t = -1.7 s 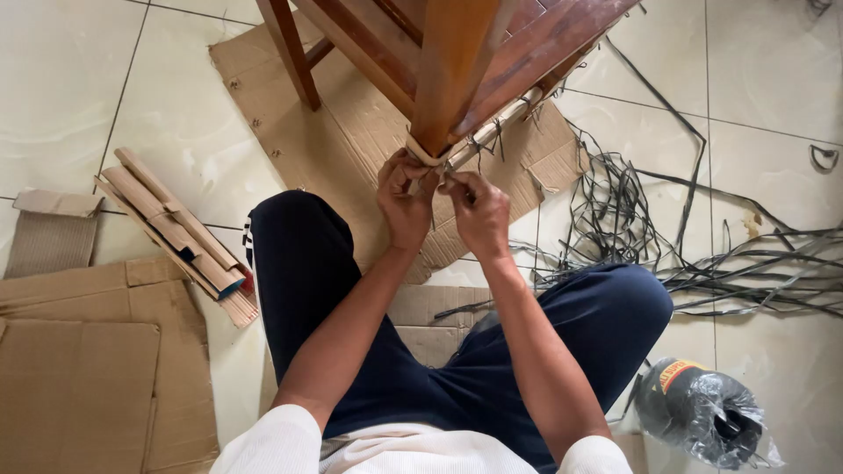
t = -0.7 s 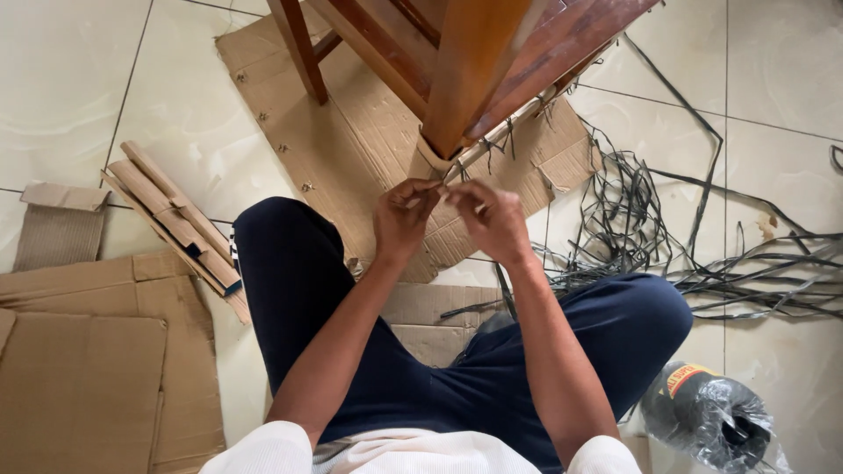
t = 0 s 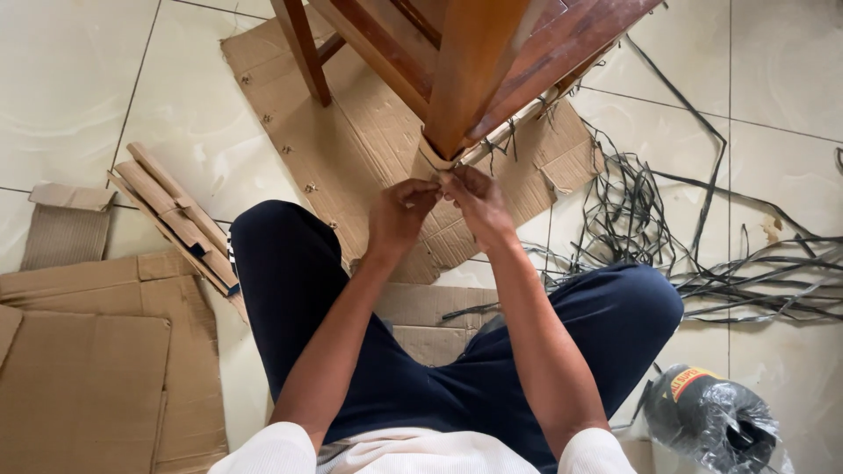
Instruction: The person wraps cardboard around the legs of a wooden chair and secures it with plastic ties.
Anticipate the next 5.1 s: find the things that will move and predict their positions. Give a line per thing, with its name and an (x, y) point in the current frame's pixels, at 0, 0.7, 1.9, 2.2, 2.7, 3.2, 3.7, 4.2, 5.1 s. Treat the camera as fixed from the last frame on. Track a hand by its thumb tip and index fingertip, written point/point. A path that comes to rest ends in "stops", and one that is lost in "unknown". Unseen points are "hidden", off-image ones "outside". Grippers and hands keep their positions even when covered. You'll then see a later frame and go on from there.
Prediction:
left hand: (437, 195)/(436, 189) (428, 196)/(431, 188) (424, 176)/(430, 177) (427, 182)/(429, 176) (435, 188)/(428, 181) (411, 183)/(415, 171) (409, 179)/(413, 170) (435, 201)/(439, 192) (428, 194)/(428, 189)
right hand: (444, 176)/(439, 179) (446, 185)/(438, 171) (443, 182)/(453, 178) (444, 182)/(442, 172) (449, 190)/(444, 180) (461, 175)/(465, 170) (462, 170)/(464, 164) (458, 174)/(458, 167) (441, 186)/(440, 174)

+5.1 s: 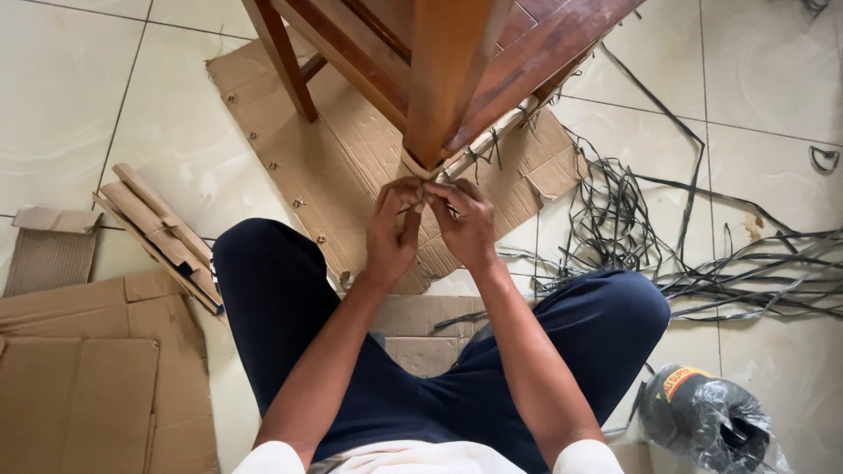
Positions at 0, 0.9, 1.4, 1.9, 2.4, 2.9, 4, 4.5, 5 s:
left hand: (417, 204)/(418, 199) (419, 189)/(420, 181) (420, 189)/(421, 183) (418, 187)/(421, 178) (420, 190)/(420, 182) (418, 187)/(415, 180) (411, 177)/(408, 178) (410, 179)/(406, 181) (505, 242)/(500, 238)
right hand: (430, 196)/(429, 184) (433, 191)/(436, 182) (437, 187)/(445, 184) (436, 197)/(434, 184) (429, 194)/(431, 184) (429, 195)/(429, 185) (440, 197)/(441, 193) (443, 205)/(445, 202) (484, 249)/(483, 244)

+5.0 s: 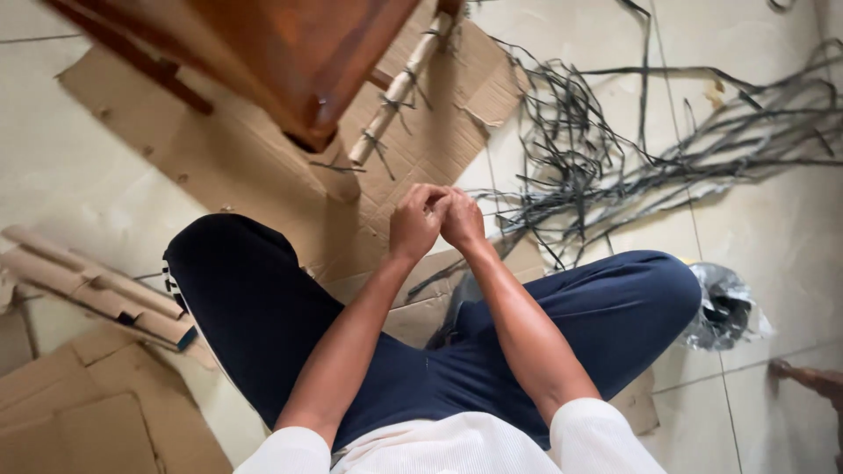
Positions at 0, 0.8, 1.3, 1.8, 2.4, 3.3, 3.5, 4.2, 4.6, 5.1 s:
black plastic tie: hidden hidden hidden (521, 161) (425, 184) (373, 180) (393, 144) (362, 139) (310, 155) (323, 180)
left hand: (448, 198)/(443, 194) (449, 232)/(443, 225) (447, 231)/(440, 225) (448, 225)/(443, 218) (433, 188)/(433, 177) (297, 175)/(318, 169) (262, 154)/(272, 149) (307, 143)/(309, 128) (296, 165)/(292, 161) (323, 181)/(323, 182)
right hand: (435, 206)/(433, 200) (511, 209)/(520, 211) (536, 185)/(540, 177) (515, 175)/(516, 164) (422, 187)/(420, 183) (406, 175)/(404, 182) (435, 149)/(432, 157) (361, 140)/(354, 139) (371, 149)/(374, 159) (361, 190)/(355, 191)

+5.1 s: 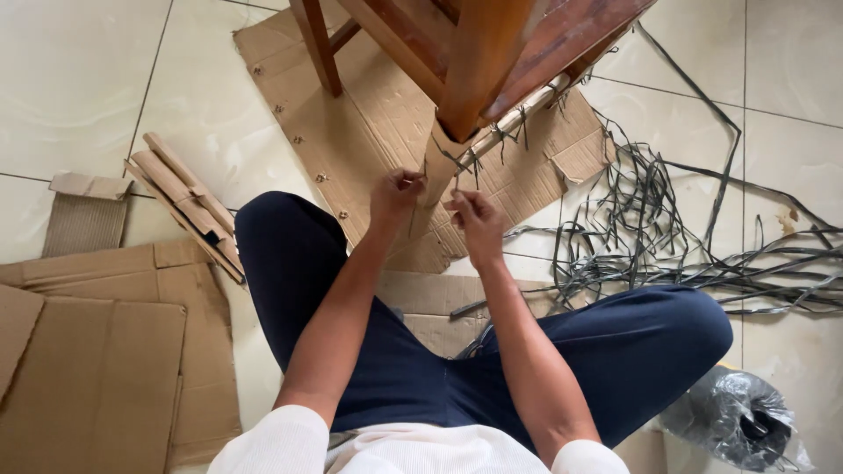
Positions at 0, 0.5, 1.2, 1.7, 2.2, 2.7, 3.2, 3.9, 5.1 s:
black plastic tie: (425, 178) (423, 200) (428, 197) (434, 189) (436, 190) (433, 187) (434, 183) (432, 175) (432, 176)
left hand: (423, 179)/(420, 181) (426, 182)/(424, 186) (431, 189)/(431, 194) (433, 194)/(433, 195) (432, 190)/(433, 191) (429, 200)/(426, 200) (416, 166)/(432, 181) (430, 183)/(430, 184) (410, 177)/(409, 175)
right hand: (459, 196)/(452, 195) (435, 207)/(433, 205) (424, 214)/(425, 207) (442, 195)/(440, 198) (440, 201)/(440, 192) (440, 197)/(435, 181) (441, 190)/(441, 185) (442, 186)/(439, 179) (451, 184)/(456, 184)

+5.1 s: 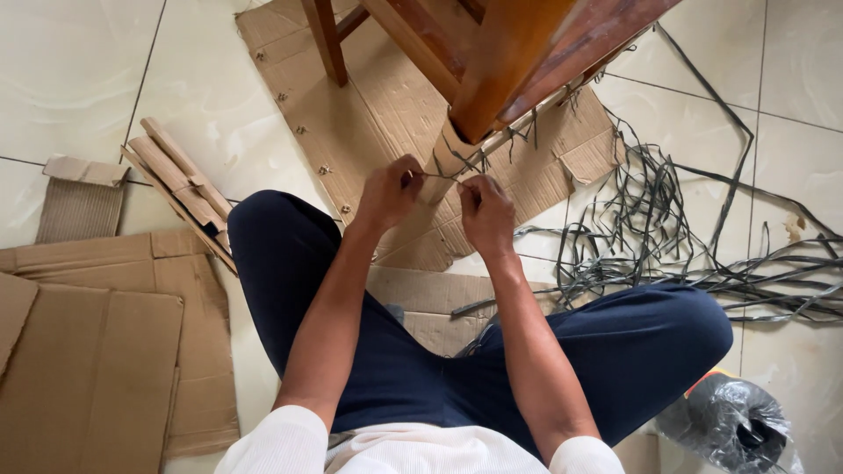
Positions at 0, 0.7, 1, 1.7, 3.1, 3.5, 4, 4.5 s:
left hand: (420, 177)/(418, 175) (425, 161)/(420, 160) (423, 157)/(420, 153) (421, 190)/(430, 183) (441, 182)/(441, 178) stops
right hand: (462, 186)/(467, 187) (462, 197)/(454, 191) (460, 198)/(452, 196) (473, 188)/(465, 183) (446, 196)/(448, 187) (446, 190)/(445, 188) (449, 189)/(449, 185) (444, 195)/(441, 185)

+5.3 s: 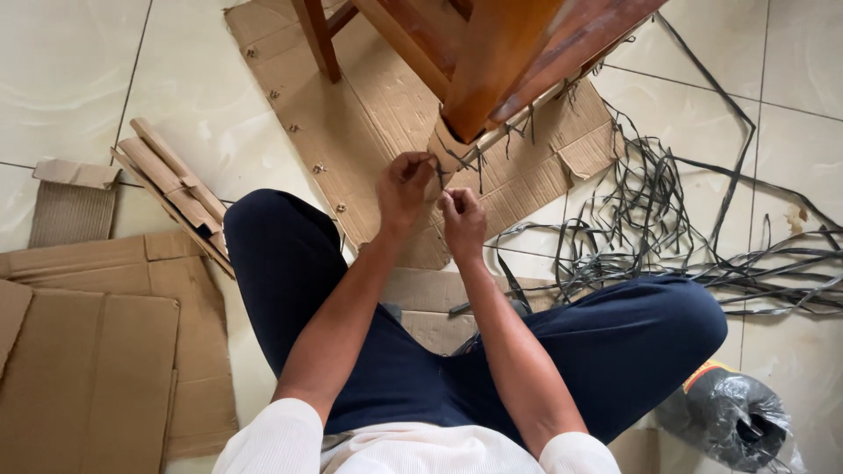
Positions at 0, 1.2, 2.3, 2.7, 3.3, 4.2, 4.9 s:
black plastic tie: hidden hidden hidden hidden hidden (574, 239) (510, 220)
left hand: (430, 161)/(432, 160) (444, 184)/(428, 146) (443, 182)/(429, 135) (441, 205)/(431, 180) (495, 249)/(489, 234) (491, 252)/(487, 239) (508, 227)/(499, 235)
right hand: (444, 194)/(444, 197) (439, 196)/(451, 172) (444, 190)/(453, 167) (451, 225)/(471, 191) (528, 244)/(539, 240) (564, 253)/(566, 244) (498, 244)/(497, 242)

